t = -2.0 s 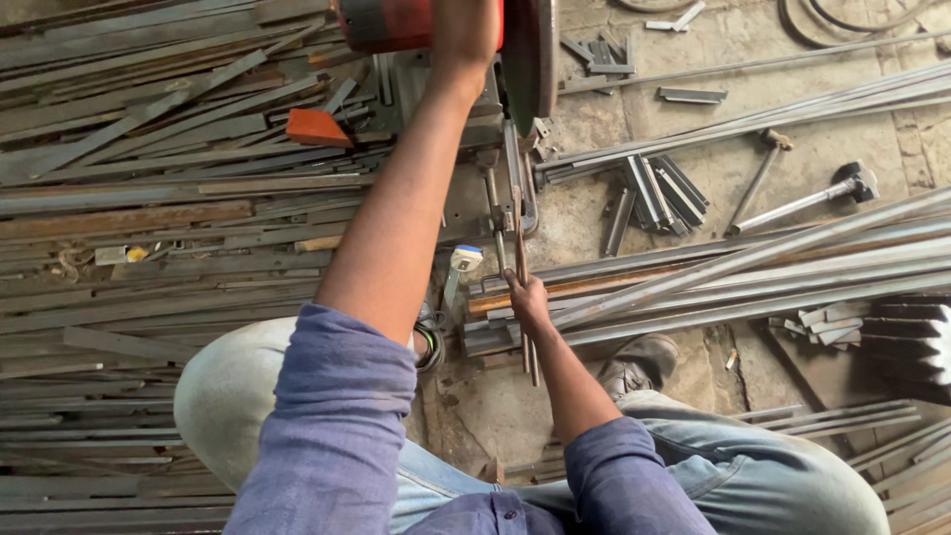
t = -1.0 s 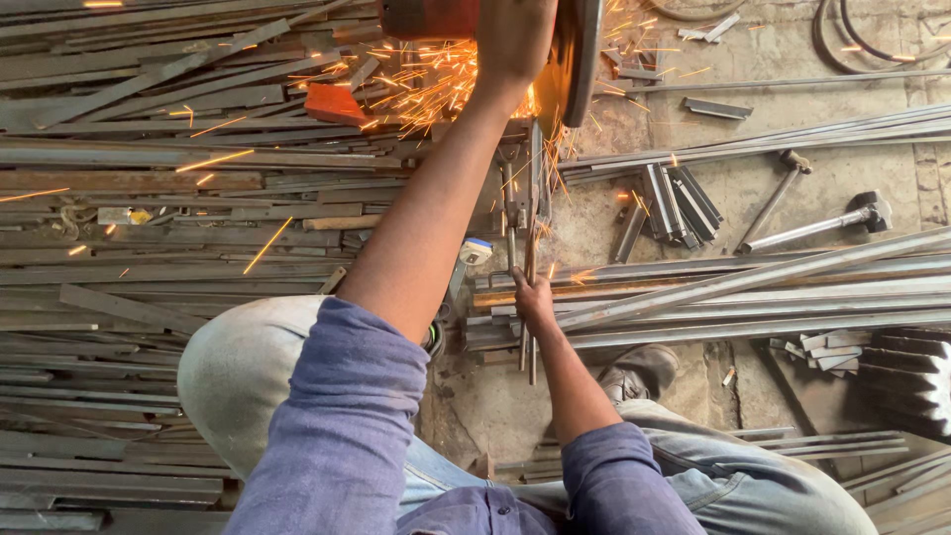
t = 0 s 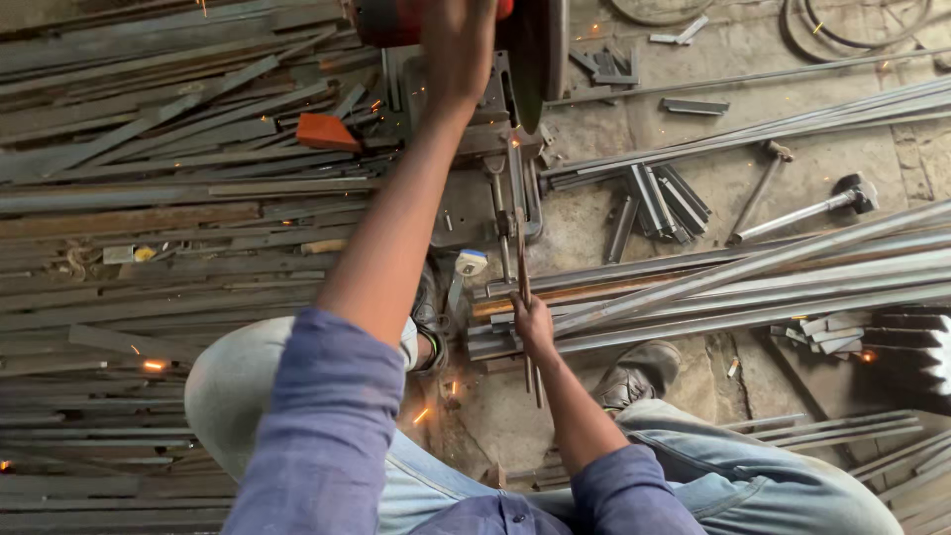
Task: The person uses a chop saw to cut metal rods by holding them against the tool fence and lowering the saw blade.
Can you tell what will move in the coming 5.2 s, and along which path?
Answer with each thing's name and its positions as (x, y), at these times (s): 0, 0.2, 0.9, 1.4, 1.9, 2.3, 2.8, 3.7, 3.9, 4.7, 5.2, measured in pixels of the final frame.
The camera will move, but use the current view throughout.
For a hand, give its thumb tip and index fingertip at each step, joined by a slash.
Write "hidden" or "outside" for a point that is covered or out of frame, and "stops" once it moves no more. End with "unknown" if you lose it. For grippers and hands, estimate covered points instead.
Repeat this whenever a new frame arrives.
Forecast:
red chop saw head: (464, 21) (459, 15) (459, 15) (459, 15) (459, 15) (459, 15) (457, 24) (455, 40) stops
long metal tongs: (526, 294) (515, 292) (489, 286) (494, 266) (507, 258) (530, 293) (535, 279) (529, 286) stops
short steel angle piece: (516, 178) (495, 178) (412, 132) (426, 186) (453, 197) (501, 173) (522, 170) (520, 179) stops
left hand: outside (480, 127)/(456, 137) (410, 123)/(400, 128) (407, 183)/(422, 180) (428, 171)/(454, 188) (484, 96)/(463, 110) unknown
right hand: (512, 293)/(517, 306) (505, 301)/(510, 300) (489, 309)/(480, 281) (497, 292)/(491, 262) (517, 282)/(516, 258) (516, 285)/(518, 300) (525, 269)/(529, 288) (518, 273)/(518, 293) stops

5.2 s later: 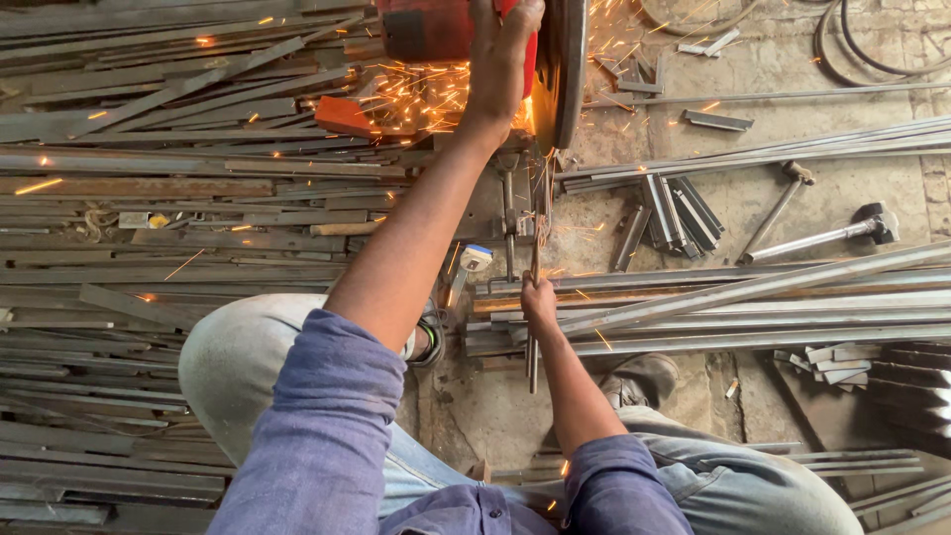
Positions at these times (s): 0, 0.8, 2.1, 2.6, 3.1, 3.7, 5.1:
red chop saw head: (484, 36) (485, 36) hidden (466, 19) (464, 13) stops
long metal tongs: (535, 285) (535, 285) (569, 283) (575, 273) (570, 287) (592, 252) (628, 296)
short steel angle piece: (541, 181) (539, 181) (554, 187) (561, 171) (604, 192) (671, 138) (671, 138)
right hand: (524, 269)/(524, 289) (525, 269)/(524, 285) (557, 279)/(563, 291) (567, 265)/(574, 274) (563, 274)/(555, 293) (584, 239)/(577, 234) (625, 293)/(617, 291)

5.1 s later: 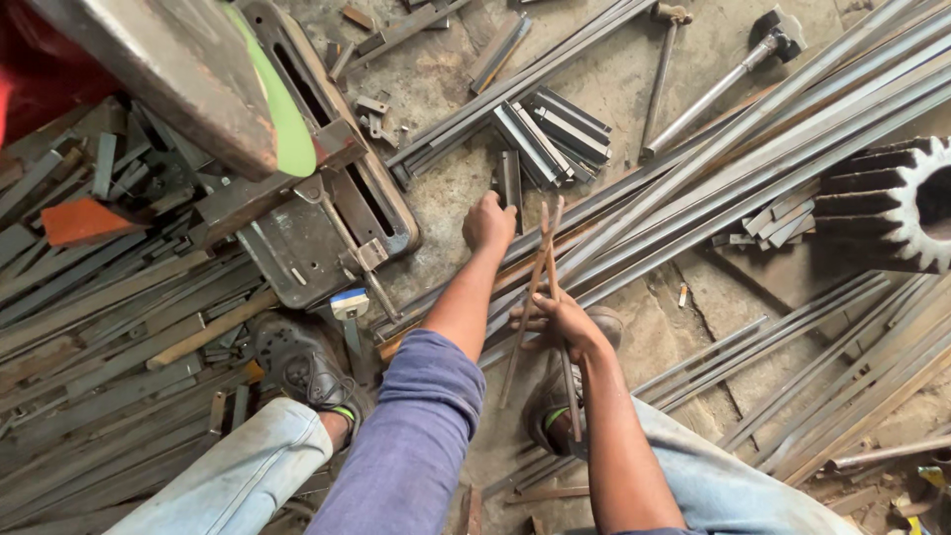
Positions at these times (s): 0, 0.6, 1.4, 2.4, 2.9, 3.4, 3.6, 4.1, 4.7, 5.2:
red chop saw head: (104, 67) (104, 67) (104, 67) (104, 67) (114, 73) (124, 79) (129, 82) (115, 94) (106, 100) (95, 102)
long metal tongs: (544, 290) (509, 342) (501, 368) (479, 351) (444, 336) (451, 341) (450, 344) (446, 345) (446, 339) (444, 335)
short steel angle piece: (510, 186) (452, 181) (429, 216) (410, 209) (370, 202) (382, 206) (379, 209) (379, 205) stops
left hand: (514, 210)/(499, 202) (459, 202)/(445, 204) (434, 246)/(431, 241) (305, 279)/(324, 281) unknown
right hand: (537, 293)/(530, 286) (495, 356)/(493, 327) (487, 384)/(486, 376) (448, 351)/(477, 371) (412, 332)/(440, 345) (417, 333)/(441, 345) (417, 335)/(440, 348) (413, 332)/(438, 349) (414, 331)/(440, 346) (414, 327)/(436, 334)

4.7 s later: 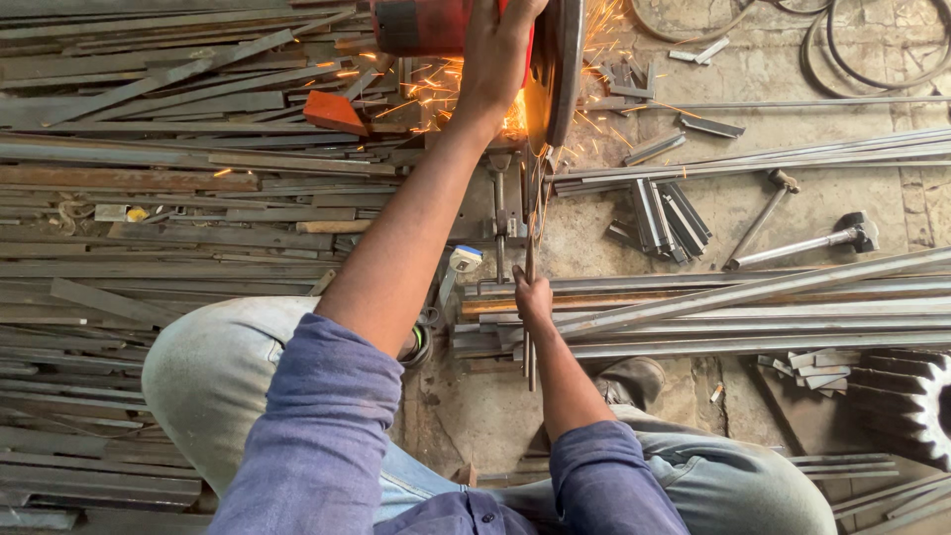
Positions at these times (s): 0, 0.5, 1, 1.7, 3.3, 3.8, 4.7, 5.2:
red chop saw head: (478, 33) (477, 29) (482, 32) (516, 18) (613, 22) (575, 92) stops
long metal tongs: (530, 285) (528, 285) (529, 286) (714, 202) (736, 244) (626, 280) (607, 290) (593, 302)
short steel angle piece: (535, 178) (532, 178) (533, 179) (604, 147) (597, 214) (518, 225) (497, 232) (522, 259)
left hand: outside (533, 5)/outside (533, 9)/outside outside outside (520, 205)/(527, 220) (474, 238)/(488, 223) (498, 266)/(503, 253)
right hand: (514, 267)/(521, 291) (513, 267)/(520, 283) (514, 265)/(520, 290) (714, 198)/(717, 211) (720, 229)/(726, 248) (627, 298)/(642, 298) (628, 312)/(599, 275) (594, 315)/(589, 295)

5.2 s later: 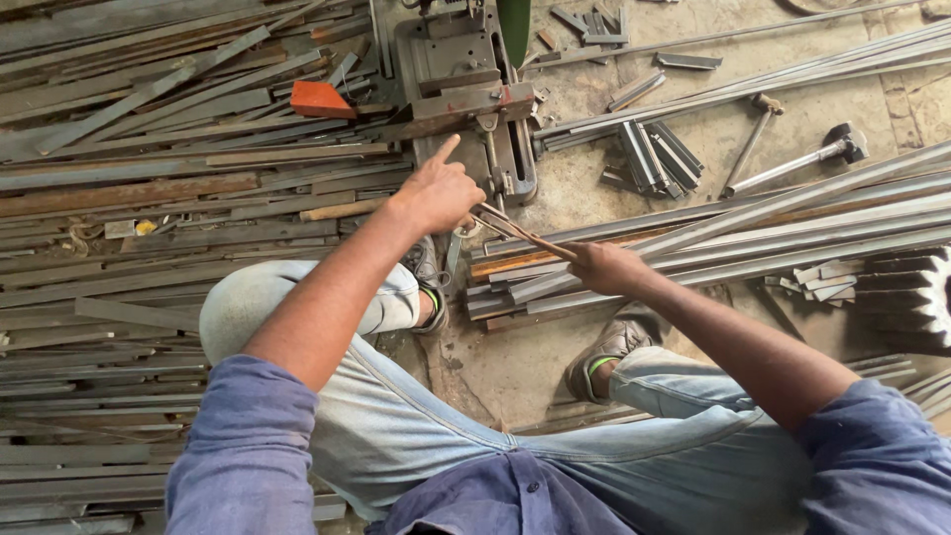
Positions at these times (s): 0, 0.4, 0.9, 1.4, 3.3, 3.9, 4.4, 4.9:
red chop saw head: (475, 6) (475, 6) (475, 6) (475, 6) hidden outside outside outside
long metal tongs: (568, 254) (554, 275) (506, 276) (497, 270) (519, 248) stops
short steel angle piece: (490, 217) (484, 202) (443, 130) (433, 116) (506, 123) (503, 133) stops
left hand: (464, 225)/(468, 211) (468, 210)/(485, 176) (442, 125)/(460, 130) (450, 124)/(451, 136) unknown
right hand: (569, 267)/(563, 248) (532, 280)/(552, 293) (491, 269)/(489, 262) (496, 291)/(485, 274) (500, 240)/(509, 267) (502, 244)/(506, 265) (505, 244)/(513, 265) (506, 244)/(513, 262)

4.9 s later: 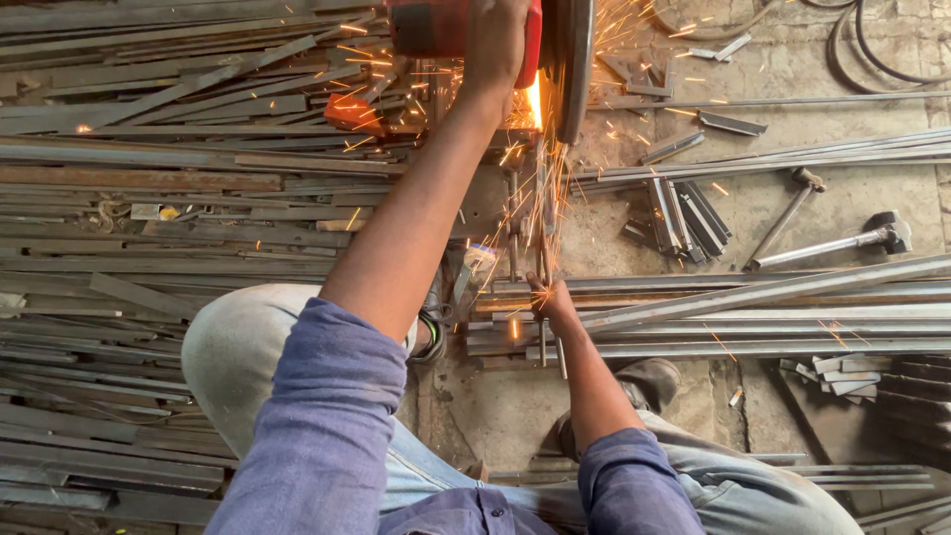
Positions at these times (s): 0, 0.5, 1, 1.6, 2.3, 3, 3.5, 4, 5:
red chop saw head: (490, 34) (492, 37) (483, 7) outside outside outside outside outside (477, 10)
long metal tongs: (545, 278) (545, 280) (576, 286) (630, 227) (622, 311) (622, 306) (623, 311) (619, 313) (563, 321)
short steel angle piece: (541, 175) (542, 176) (629, 189) (729, 124) stops
left hand: outside/(524, 16) outside/(540, 3) outside outside outside outside outside outside (565, 220)/(551, 223)
right hand: (529, 276)/(534, 295) (531, 276)/(536, 299) (563, 285)/(556, 300) (618, 225)/(625, 212) (619, 305)/(611, 306) (617, 299)/(605, 298) (618, 305)/(609, 304) (608, 295)/(605, 299) (550, 321)/(552, 313)

